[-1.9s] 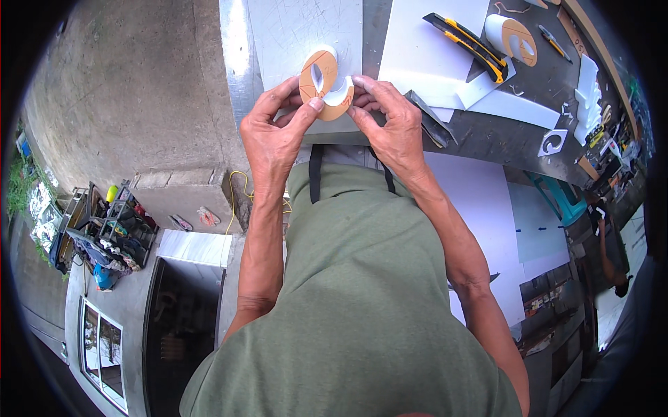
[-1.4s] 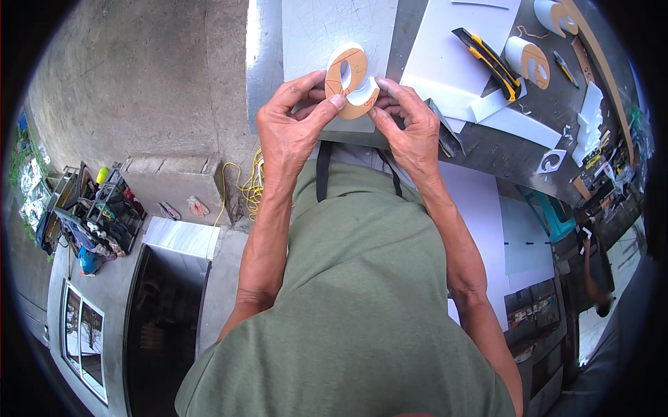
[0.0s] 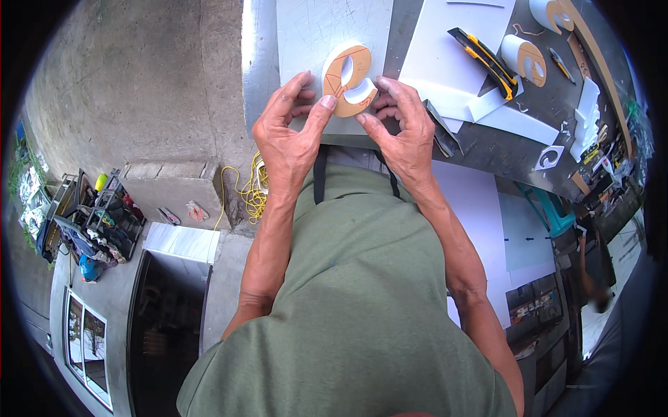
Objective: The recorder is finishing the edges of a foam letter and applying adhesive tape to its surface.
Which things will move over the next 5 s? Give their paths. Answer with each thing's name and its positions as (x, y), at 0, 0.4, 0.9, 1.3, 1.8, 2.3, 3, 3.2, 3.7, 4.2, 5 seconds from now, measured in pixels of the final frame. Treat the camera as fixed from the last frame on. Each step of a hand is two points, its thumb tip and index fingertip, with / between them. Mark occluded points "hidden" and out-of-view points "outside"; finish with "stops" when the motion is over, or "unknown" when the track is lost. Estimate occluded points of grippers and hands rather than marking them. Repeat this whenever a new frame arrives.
white foam letter e with brown paper face: (348, 80) (347, 81) (346, 81) (346, 81) (346, 80) (346, 78) (360, 74) (362, 71) (368, 69) (362, 71) (345, 76)
left hand: (329, 101)/(308, 73) (336, 103)/(312, 72) (333, 102)/(311, 74) (332, 102)/(311, 74) (332, 101)/(313, 76) (333, 97)/(316, 77) (351, 97)/(310, 68) (354, 97)/(307, 69) (360, 95)/(316, 63) (353, 96)/(321, 67) (333, 92)/(312, 62)
right hand: (363, 116)/(379, 79) (362, 114)/(383, 74) (360, 114)/(379, 76) (358, 115)/(376, 79) (362, 112)/(377, 77) (363, 107)/(376, 72) (374, 103)/(388, 70) (378, 102)/(393, 67) (385, 100)/(399, 65) (376, 101)/(390, 68) (361, 102)/(379, 67)

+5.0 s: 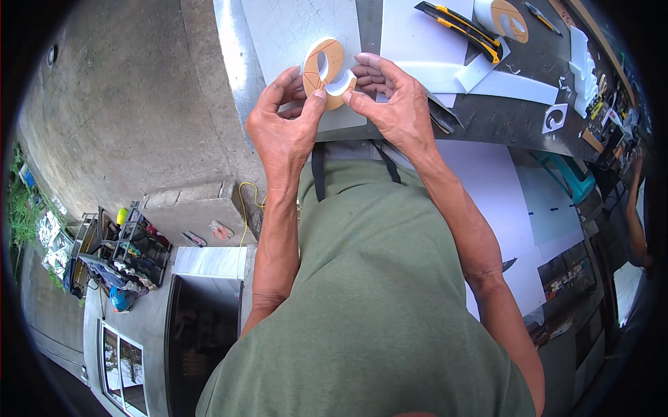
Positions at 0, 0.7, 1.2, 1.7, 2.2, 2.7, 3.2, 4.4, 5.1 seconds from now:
left hand: (318, 91)/(293, 68) (311, 86)/(294, 70) (313, 95)/(296, 72) (317, 102)/(302, 74) (322, 95)/(303, 73) (319, 86)/(301, 69) (313, 77)/(292, 64) (312, 74)/(293, 61) (320, 78)/(299, 64)
right hand: (347, 96)/(358, 58) (342, 96)/(352, 59) (345, 103)/(343, 51) (343, 108)/(347, 64) (343, 102)/(354, 62) (348, 93)/(360, 62) (374, 63)/(360, 47) (357, 90)/(342, 66) (349, 78)/(349, 70)

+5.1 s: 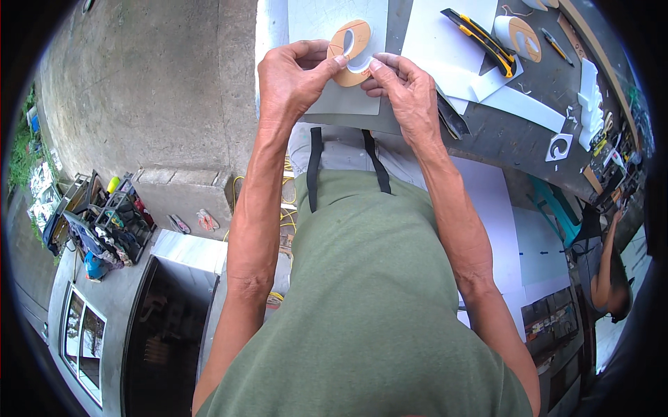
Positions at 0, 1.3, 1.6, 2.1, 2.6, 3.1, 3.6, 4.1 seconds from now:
white foam letter e with brown paper face: (351, 53) (350, 58) (344, 55) (341, 50) (337, 43) (341, 43) (343, 44) (340, 57)
short yellow pencil: (557, 48) (557, 48) (557, 48) (522, 51) (468, 61) (391, 85) (411, 74) (396, 65)
left hand: (344, 59)/(325, 46) (341, 61)/(329, 51) (333, 59)/(324, 48) (336, 54)/(321, 43) (330, 50)/(316, 36) (335, 49)/(321, 34) (336, 50)/(322, 35) (333, 62)/(320, 47)
right hand: (372, 64)/(372, 61) (496, 40)/(497, 34) (543, 58)/(542, 52) (550, 58)/(550, 46) unknown

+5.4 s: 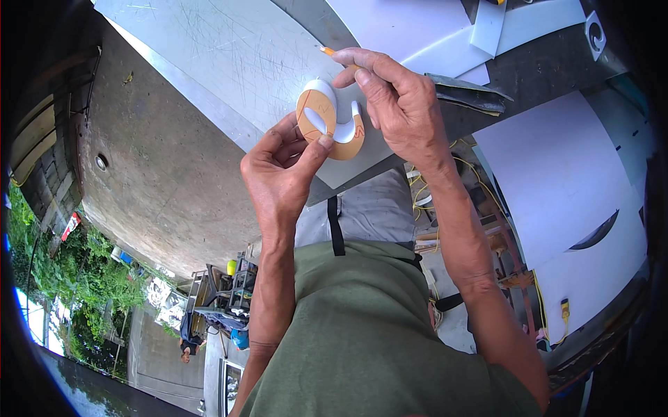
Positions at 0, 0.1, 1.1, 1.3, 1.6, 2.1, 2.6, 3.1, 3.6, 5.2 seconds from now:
short yellow pencil: (336, 56) (337, 59) (351, 69) (374, 86) (396, 109) (350, 123) (344, 118) (355, 101) (343, 123) (339, 108)
right hand: (361, 74)/(340, 52) (356, 70)/(336, 46) (376, 78)/(364, 60) (392, 94)/(385, 75) (406, 98)/(404, 86) (368, 95)/(368, 88) (361, 88)/(371, 80) (374, 75)/(390, 63) (354, 98)/(362, 84) (363, 86)/(365, 79)

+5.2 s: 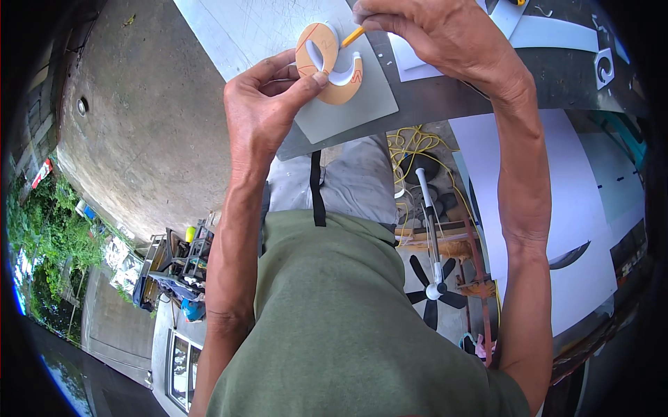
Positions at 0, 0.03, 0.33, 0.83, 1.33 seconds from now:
short yellow pencil: (353, 35) (358, 25) (416, 43) (376, 68) (378, 84)
left hand: (325, 77)/(304, 55) (324, 77)/(303, 56) (320, 76)/(300, 56) (320, 77)/(301, 57) (312, 73)/(299, 59)
right hand: (377, 31)/(380, 27) (384, 27)/(385, 22) (436, 59)/(417, 52) (391, 76)/(378, 74) (380, 101)/(377, 88)

